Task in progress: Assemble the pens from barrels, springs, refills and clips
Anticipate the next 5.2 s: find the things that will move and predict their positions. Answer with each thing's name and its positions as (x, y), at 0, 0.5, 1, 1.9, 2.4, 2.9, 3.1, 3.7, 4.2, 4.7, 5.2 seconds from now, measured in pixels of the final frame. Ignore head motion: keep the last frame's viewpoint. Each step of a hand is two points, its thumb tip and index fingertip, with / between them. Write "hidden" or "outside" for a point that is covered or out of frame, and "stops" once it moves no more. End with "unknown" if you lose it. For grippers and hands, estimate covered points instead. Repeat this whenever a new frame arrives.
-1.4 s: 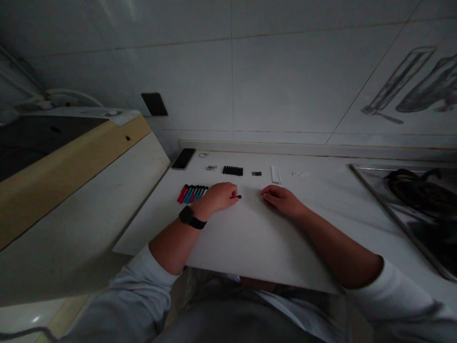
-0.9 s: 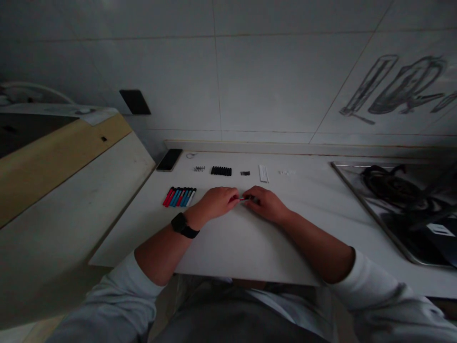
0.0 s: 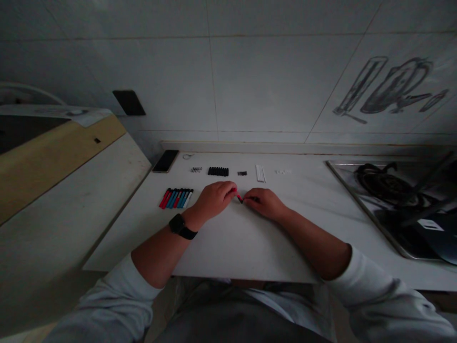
red pen barrel: (239, 197) (238, 197) (241, 193) (265, 201) (265, 202) hidden hidden hidden hidden (265, 202) (265, 202)
left hand: (236, 192)/(235, 193) (233, 190)/(233, 193) (235, 190)/(234, 191) (238, 199)/(242, 196) (238, 200)/(242, 199) (214, 177)/(214, 172) (199, 171)/(199, 162) (198, 174)/(199, 170) (204, 177)/(204, 177) (209, 176)/(207, 176) (208, 175)/(206, 176)
right hand: (246, 201)/(243, 202) (243, 208)/(241, 201) (243, 204)/(240, 190) (268, 203)/(267, 203) (267, 205)/(267, 204) (254, 196)/(252, 195) (250, 201)/(248, 198) (251, 199)/(248, 198) (249, 188)/(245, 187) (235, 177)/(229, 171) (236, 173)/(232, 174)

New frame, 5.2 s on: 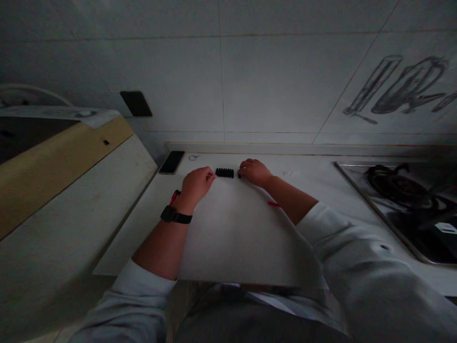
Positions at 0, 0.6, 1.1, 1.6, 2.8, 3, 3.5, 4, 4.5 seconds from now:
black pen grip section: hidden (258, 171) (277, 166) (257, 181) (255, 187) (254, 187) (252, 187) stops
left hand: (215, 177)/(213, 177) (220, 178)/(219, 179) (238, 174)/(236, 174) (245, 186)/(243, 182) (246, 189)/(246, 188) stops
right hand: (243, 175)/(239, 175) (257, 175)/(254, 171) (274, 165)/(273, 166) (258, 184)/(256, 181) (255, 190)/(252, 187) (255, 190)/(251, 185) (255, 190)/(254, 188) stops

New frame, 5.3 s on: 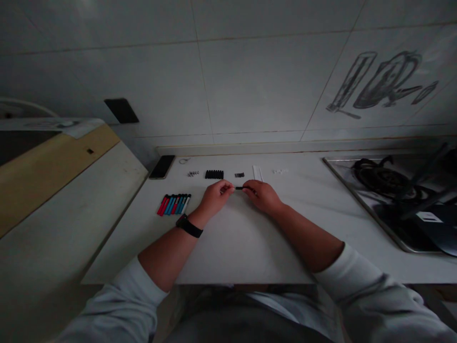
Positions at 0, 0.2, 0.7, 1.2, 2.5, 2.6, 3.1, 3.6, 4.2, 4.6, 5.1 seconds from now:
right hand: (244, 189)/(242, 190) (242, 193)/(240, 192) (250, 176)/(246, 172) (251, 174)/(246, 173) (251, 189)/(248, 190) (251, 187)/(248, 187) (249, 189)/(245, 190) (243, 191)/(243, 190) (268, 180)/(262, 179) (269, 184)/(265, 184) (259, 194)/(257, 193)

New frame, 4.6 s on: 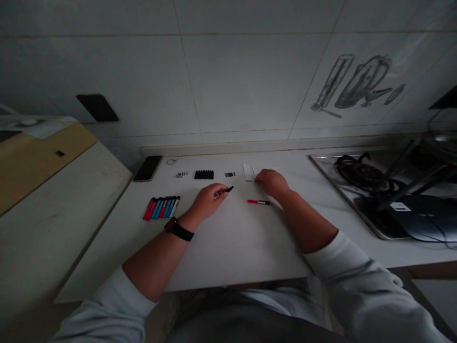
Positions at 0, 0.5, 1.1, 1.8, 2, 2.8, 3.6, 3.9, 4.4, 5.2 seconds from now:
red pen barrel: (258, 202) (258, 202) (258, 202) (258, 202) (258, 202) (258, 202) hidden hidden (253, 201) (248, 183)
white pen refill: hidden hidden (249, 181) (250, 181) (250, 181) (239, 185) (240, 190) (239, 189) (232, 182) (236, 185)
right hand: (259, 182)/(256, 183) (250, 192)/(247, 192) (254, 187)/(253, 188) (259, 188)/(256, 189) (257, 185)/(255, 186) (245, 186)/(240, 187) (240, 192)/(234, 190) (239, 194)/(231, 182) (251, 204)/(252, 201) (246, 184)/(246, 185)

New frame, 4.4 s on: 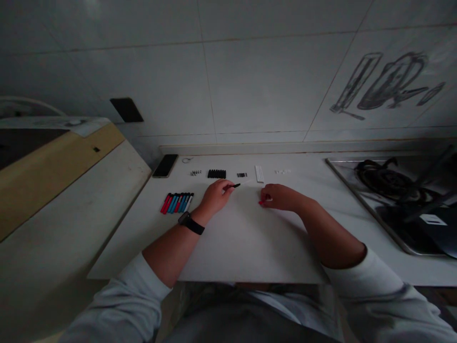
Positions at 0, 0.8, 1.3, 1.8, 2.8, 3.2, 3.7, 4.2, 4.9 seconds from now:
red pen barrel: (264, 202) (260, 184) (253, 191) stops
right hand: (262, 205)/(263, 203) (258, 185)/(258, 186) (253, 193)/(250, 193) stops

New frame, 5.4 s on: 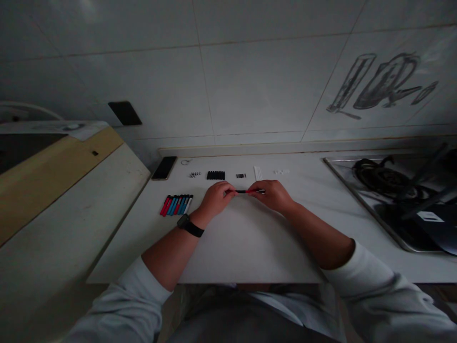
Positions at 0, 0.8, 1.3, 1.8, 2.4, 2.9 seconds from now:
red pen barrel: (253, 191) (259, 185) (270, 177) (303, 162) (313, 160) (330, 169)
black pen grip section: (241, 191) (257, 198) (268, 190) (296, 171) (306, 171) (324, 177)
silver pen tip: hidden (255, 206) (266, 198) (292, 178) (301, 178) (320, 183)
left hand: (237, 193)/(235, 194) (242, 199)/(243, 201) stops
right hand: (251, 193)/(248, 193) (262, 174)/(261, 168) (272, 166)/(275, 162) (308, 151)/(313, 150) (318, 151)/(324, 149) (333, 159)/(339, 156)

